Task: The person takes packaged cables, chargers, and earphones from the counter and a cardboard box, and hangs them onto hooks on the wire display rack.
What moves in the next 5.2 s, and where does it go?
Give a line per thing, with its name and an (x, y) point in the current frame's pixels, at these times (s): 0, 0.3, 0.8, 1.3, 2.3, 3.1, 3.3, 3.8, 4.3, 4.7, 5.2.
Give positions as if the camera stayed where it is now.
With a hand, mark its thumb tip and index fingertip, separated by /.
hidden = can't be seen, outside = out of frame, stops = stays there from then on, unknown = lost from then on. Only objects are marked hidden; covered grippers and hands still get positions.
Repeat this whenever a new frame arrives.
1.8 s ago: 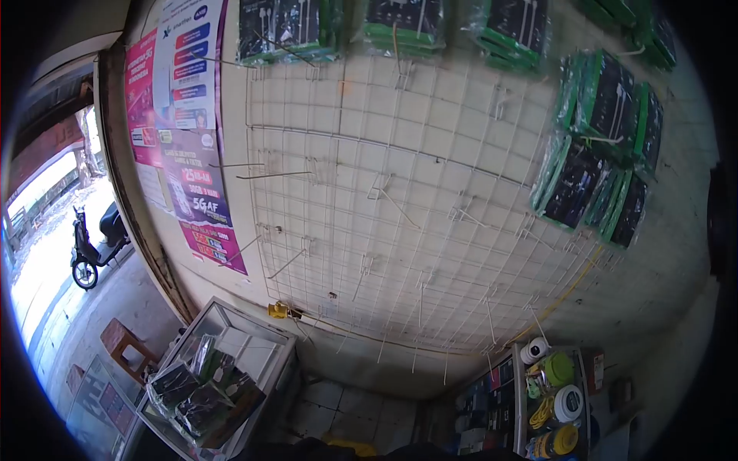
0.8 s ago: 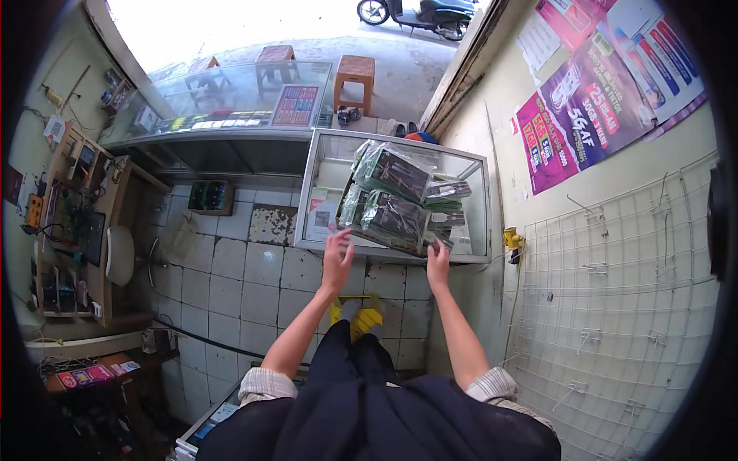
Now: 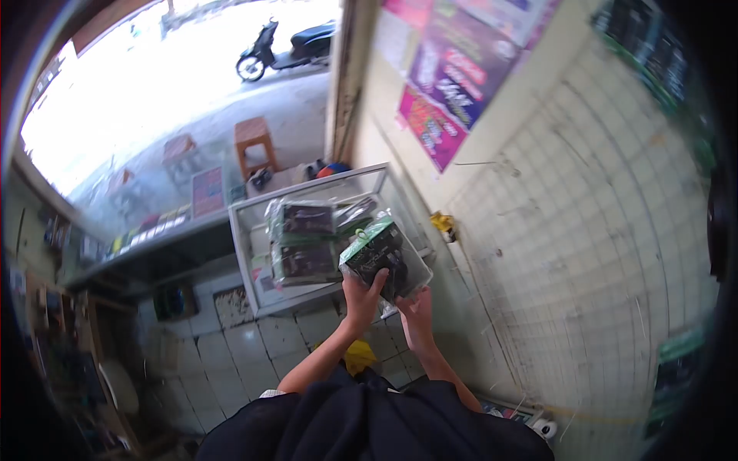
black and green cable package: (384, 259) (536, 335) hidden hidden (677, 376) stops
black and green cable package: (306, 219) (306, 219) (306, 219) (306, 219) (306, 219) (306, 219) (306, 219) (306, 217) (358, 224) (538, 314) (646, 379)
left hand: (374, 269)/(364, 255) (521, 338)/(526, 314) unknown
right hand: (399, 299)/(412, 280) (563, 383)/(612, 363) unknown

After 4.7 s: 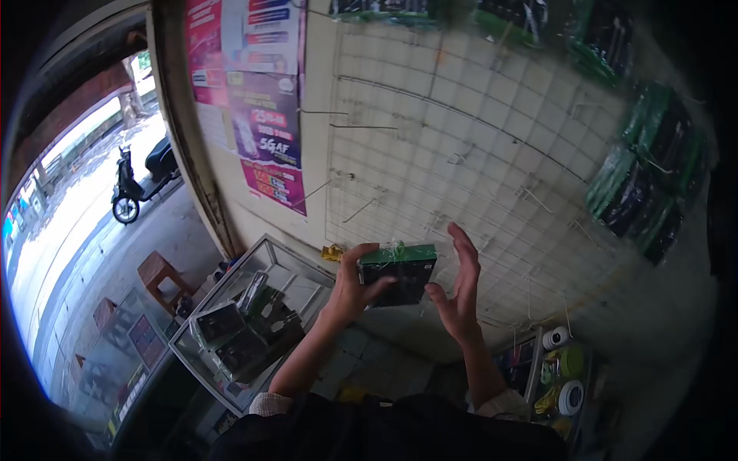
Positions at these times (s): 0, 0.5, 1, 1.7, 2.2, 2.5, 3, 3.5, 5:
black and green cable package: (397, 274) (569, 239) (611, 153) (601, 151) (578, 150) (565, 142) stops
black and green cable package: (239, 352) (239, 352) (239, 352) (239, 352) (239, 352) (239, 352) (239, 352) (239, 352) (235, 334)
left hand: (392, 280)/(365, 244) (565, 217)/(556, 171) (608, 130)/(612, 103) (604, 134)/(612, 107) (581, 134)/(587, 108) (559, 133)/(568, 107) (544, 168)/(546, 134) (288, 375)/(289, 368) (224, 346)/(212, 352)
right hand: (428, 282)/(457, 238) (592, 231)/(605, 213) (636, 137)/(639, 121) (623, 136)/(627, 119) (595, 136)/(603, 119) (579, 133)/(589, 116) (605, 192)/(616, 176) (386, 344)/(379, 345) (273, 333)/(269, 332)

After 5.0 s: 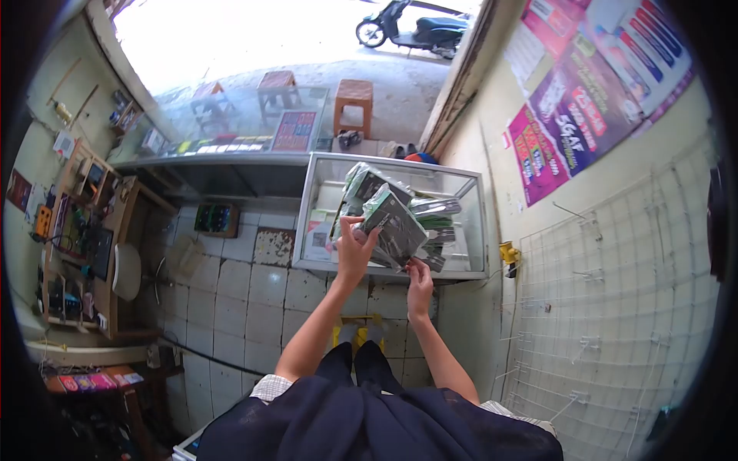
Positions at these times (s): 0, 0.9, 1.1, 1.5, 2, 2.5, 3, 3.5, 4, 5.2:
black and green cable package: (392, 226) (582, 427) (601, 452) hidden hidden hidden hidden hidden hidden hidden
black and green cable package: hidden (368, 234) (368, 234) (368, 234) (368, 234) (368, 234) (368, 234) (368, 234) (368, 234) (421, 249)
left hand: (376, 229)/(359, 220) (607, 446)/(641, 426) unknown

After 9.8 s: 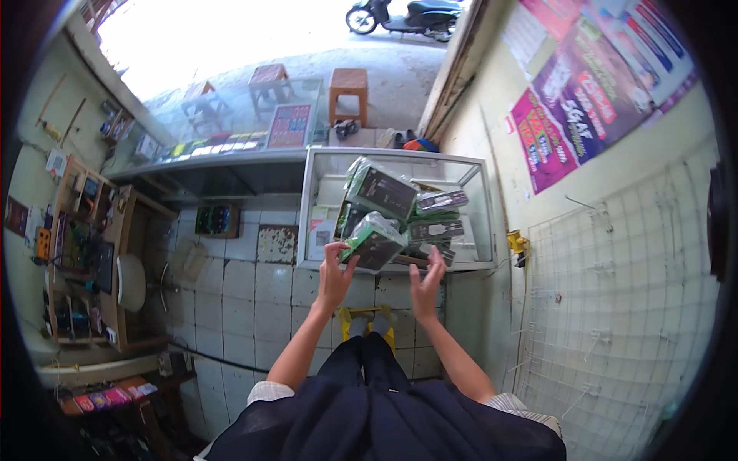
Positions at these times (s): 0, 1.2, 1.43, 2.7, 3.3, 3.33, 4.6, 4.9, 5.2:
black and green cable package: hidden hidden hidden (369, 231) (369, 231) (369, 231) (345, 244) (442, 263) (598, 359)

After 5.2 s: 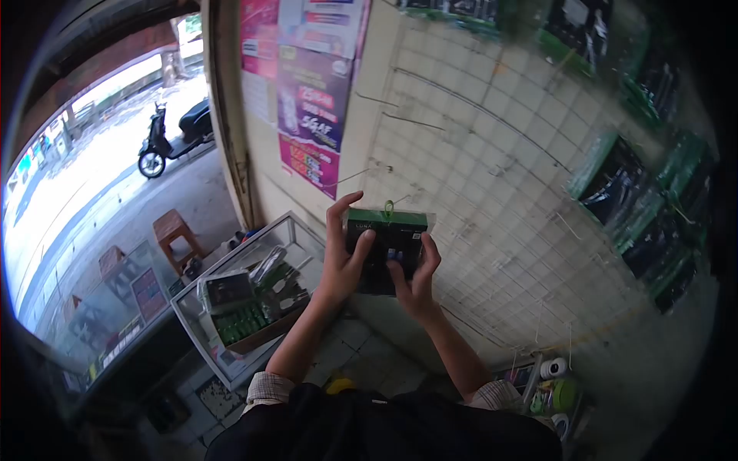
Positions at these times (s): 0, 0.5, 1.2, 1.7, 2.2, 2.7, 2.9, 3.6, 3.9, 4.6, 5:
black and green cable package: (384, 251) (629, 224) (639, 195) (619, 184) stops
black and green cable package: (227, 290) (227, 290) (227, 290) (227, 290) (227, 290) (227, 290) (227, 290) (227, 294) (218, 300) (258, 280) (371, 238)
left hand: (369, 234)/(352, 196) (615, 225)/(630, 175) (632, 189)/(642, 148) (606, 191)/(618, 156) (470, 257)/(475, 226) (267, 423)/(264, 420) (270, 406)/(268, 401) (230, 306)/(228, 313) (228, 314)/(229, 320) (246, 289)/(238, 285) (348, 242)/(329, 225)
right hand: (388, 266)/(422, 231) (635, 227)/(658, 214) unknown

